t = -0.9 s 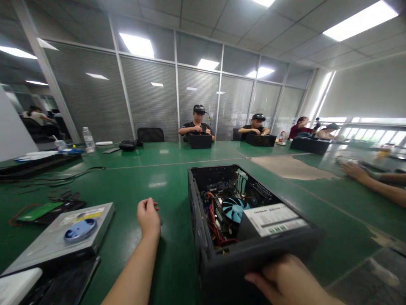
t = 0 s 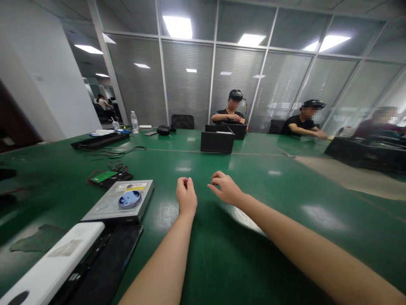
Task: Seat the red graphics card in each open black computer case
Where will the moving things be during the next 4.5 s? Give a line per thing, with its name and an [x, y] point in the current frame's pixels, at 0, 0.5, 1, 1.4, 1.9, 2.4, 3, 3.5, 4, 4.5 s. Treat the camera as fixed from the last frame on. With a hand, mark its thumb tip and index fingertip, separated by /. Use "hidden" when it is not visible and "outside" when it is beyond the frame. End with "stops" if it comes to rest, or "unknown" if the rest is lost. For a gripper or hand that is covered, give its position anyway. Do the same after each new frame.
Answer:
left hand: [191, 180]/[191, 183] [205, 185]/[202, 184] [217, 190]/[214, 188] [217, 190]/[214, 187] [214, 189]/[210, 186] [218, 189]/[213, 187] [204, 179]/[221, 183] [223, 189]/[217, 186] [217, 193]/[216, 190] [224, 197]/[223, 193]
right hand: [209, 187]/[211, 189] [296, 195]/[287, 192] [285, 198]/[276, 199] [284, 198]/[279, 201] [283, 197]/[278, 199] [314, 184]/[288, 186] [315, 184]/[287, 185] [314, 187]/[301, 185] [312, 188]/[305, 190] [310, 188]/[301, 195]

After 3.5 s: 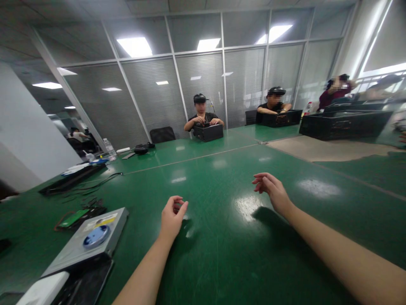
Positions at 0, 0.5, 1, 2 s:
left hand: [185, 202]/[183, 199] [184, 206]/[184, 203] [190, 208]/[191, 205] [188, 205]/[187, 205]
right hand: [264, 178]/[257, 178] [262, 178]/[260, 181] [260, 179]/[258, 187] [254, 182]/[253, 189]

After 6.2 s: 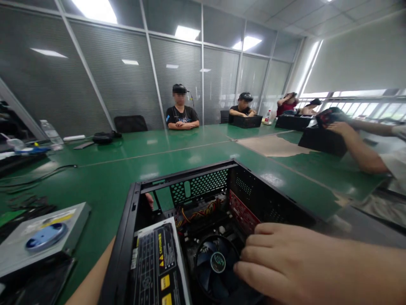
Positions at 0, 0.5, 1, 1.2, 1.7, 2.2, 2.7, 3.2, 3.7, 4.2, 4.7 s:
open black computer case with red graphics card: [203, 241] [212, 210] [202, 187] [178, 150] [187, 127] stops

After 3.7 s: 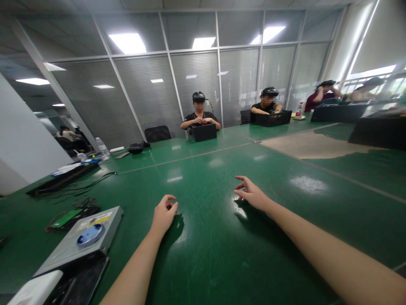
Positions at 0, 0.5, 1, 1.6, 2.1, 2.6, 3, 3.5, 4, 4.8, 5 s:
right hand: [236, 191]/[236, 178] [236, 193]/[234, 183] [235, 194]/[233, 186] [235, 192]/[233, 187] [235, 189]/[231, 188] stops

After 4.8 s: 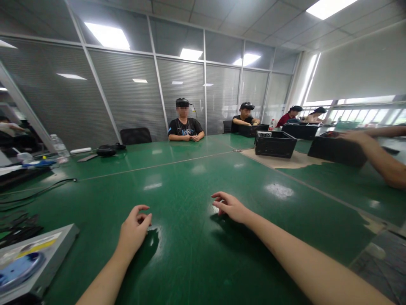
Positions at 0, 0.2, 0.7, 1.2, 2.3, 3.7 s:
open black computer case with red graphics card: [336, 150] [336, 150] [336, 150] [336, 150] [336, 150] [257, 167]
left hand: [153, 214]/[149, 211] [153, 215]/[150, 210] [152, 215]/[149, 211] [151, 216]/[149, 212] [152, 215]/[152, 205] [156, 211]/[153, 203]
right hand: [215, 204]/[212, 199] [215, 204]/[212, 199] [214, 205]/[212, 200] [214, 207]/[211, 201] [211, 212]/[208, 202] [239, 170]/[248, 171]

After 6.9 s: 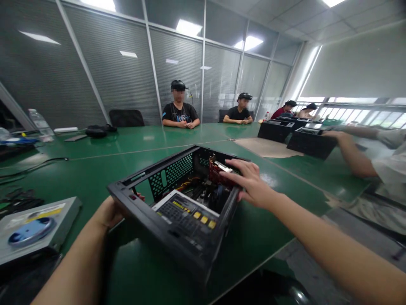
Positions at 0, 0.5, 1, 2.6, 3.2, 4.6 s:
open black computer case with blue fan: [311, 142] [311, 142] [311, 142] [235, 173] [204, 209] hidden
open black computer case with red graphics card: [184, 203] [207, 204] [189, 162] [186, 122] stops
left hand: [132, 192]/[136, 196] [134, 196]/[139, 205] [132, 186]/[138, 193] [161, 195]/[160, 193] [136, 190]/[137, 189] unknown

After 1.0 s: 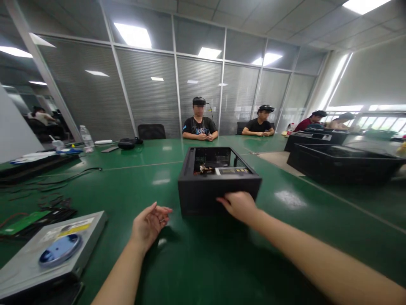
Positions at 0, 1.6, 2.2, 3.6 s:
open black computer case with blue fan: [343, 163] [280, 201] [265, 275] hidden
open black computer case with red graphics card: [217, 180] [210, 135] stops
left hand: [158, 204]/[164, 212] [188, 218]/[186, 215] [162, 209]/[163, 208] unknown
right hand: [220, 200]/[227, 206] [322, 206]/[323, 197] outside [217, 196]/[210, 197]

